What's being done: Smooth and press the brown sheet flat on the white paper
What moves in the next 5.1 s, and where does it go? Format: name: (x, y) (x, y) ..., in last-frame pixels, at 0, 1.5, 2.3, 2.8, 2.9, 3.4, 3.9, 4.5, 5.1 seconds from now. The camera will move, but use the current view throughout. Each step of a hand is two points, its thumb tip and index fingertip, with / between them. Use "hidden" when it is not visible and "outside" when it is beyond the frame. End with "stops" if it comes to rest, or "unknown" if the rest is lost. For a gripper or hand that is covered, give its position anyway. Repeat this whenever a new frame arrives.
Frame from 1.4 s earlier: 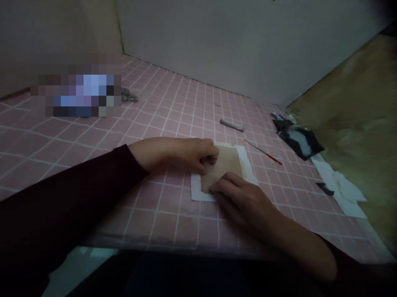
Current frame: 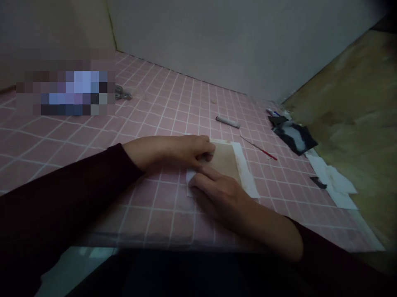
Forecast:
right hand: (205, 190)/(202, 197) (214, 188)/(209, 191) (215, 188)/(214, 192) (205, 186)/(203, 191) (204, 186)/(202, 191) (212, 186)/(210, 191) (214, 187)/(210, 191) (205, 188)/(203, 194) (212, 187)/(209, 192)

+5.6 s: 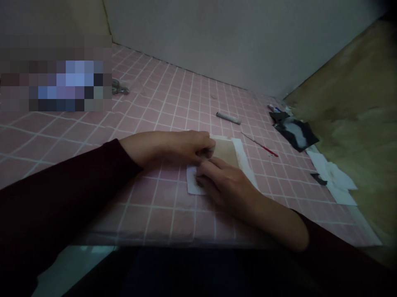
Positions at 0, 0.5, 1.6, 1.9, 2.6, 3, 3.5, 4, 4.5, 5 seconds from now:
right hand: (208, 179)/(205, 184) (204, 179)/(201, 184) (204, 185)/(203, 189) (213, 187)/(210, 192) (214, 188)/(211, 194) (216, 187)/(212, 192) (211, 187)/(208, 191) (205, 179)/(202, 184) (206, 180)/(203, 187) (214, 189)/(205, 190)

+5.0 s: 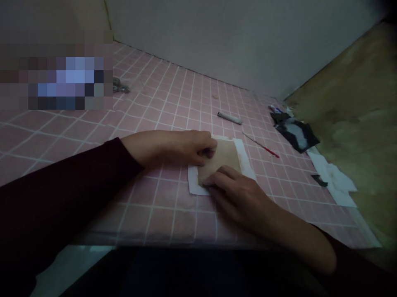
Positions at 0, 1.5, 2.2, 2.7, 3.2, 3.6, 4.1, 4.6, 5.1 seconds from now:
right hand: (214, 189)/(206, 190) (207, 186)/(205, 192) (207, 184)/(206, 189) (204, 179)/(201, 184) (212, 181)/(208, 184) (209, 181)/(207, 187) (214, 188)/(211, 191) (209, 179)/(208, 184) (203, 175)/(200, 177)

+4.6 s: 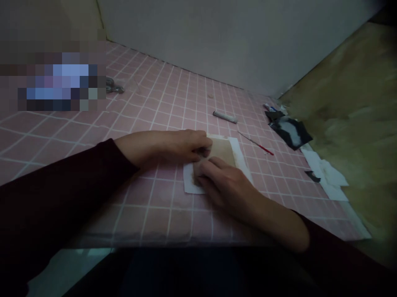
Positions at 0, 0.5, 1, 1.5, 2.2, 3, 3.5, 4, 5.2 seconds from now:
right hand: (205, 178)/(204, 183) (199, 174)/(196, 177) (204, 173)/(204, 178) (211, 180)/(208, 184) (208, 187)/(202, 192) (207, 188)/(204, 194) (209, 179)/(208, 184) (209, 175)/(208, 179) (213, 184)/(210, 190)

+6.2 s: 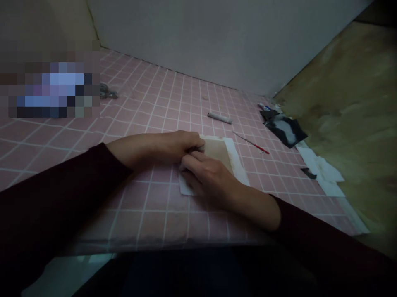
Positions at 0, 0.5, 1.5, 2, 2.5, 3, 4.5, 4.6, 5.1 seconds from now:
small metal piece: hidden (216, 162) (237, 148) (240, 141) (243, 134) (244, 134) hidden hidden hidden
left hand: (193, 158)/(195, 160) (193, 157)/(196, 159) (197, 157)/(197, 160) (201, 155)/(198, 160) (197, 161)/(197, 161) (200, 167)/(197, 164) (204, 175)/(209, 167) (208, 178)/(215, 174) (204, 176)/(222, 169)
right hand: (191, 175)/(189, 179) (219, 160)/(218, 163) (239, 144)/(238, 147) (243, 137)/(242, 136) (246, 132)/(245, 130) (247, 131)/(243, 130) (229, 150)/(226, 151) (231, 148)/(227, 147) (229, 151)/(227, 152)

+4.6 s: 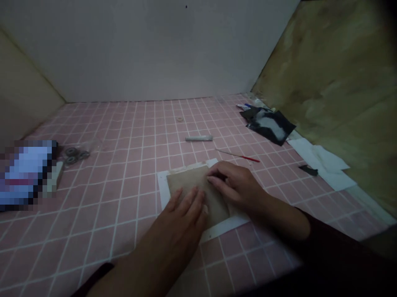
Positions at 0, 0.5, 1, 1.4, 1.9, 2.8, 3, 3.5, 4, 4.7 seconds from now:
left hand: (197, 223)/(206, 210) (194, 217)/(212, 202) (188, 217)/(196, 202) (200, 224)/(197, 191) (179, 215)/(182, 199) (182, 204)/(179, 198) (182, 205)/(179, 200) (182, 205)/(181, 199) stops
right hand: (212, 180)/(208, 181) (213, 181)/(211, 184) (213, 181)/(212, 183) (213, 180)/(211, 182) (211, 184)/(210, 185) (203, 230)/(205, 237) (211, 223)/(213, 230) (204, 235)/(208, 243) (200, 231)/(201, 237) (201, 229)/(199, 233)

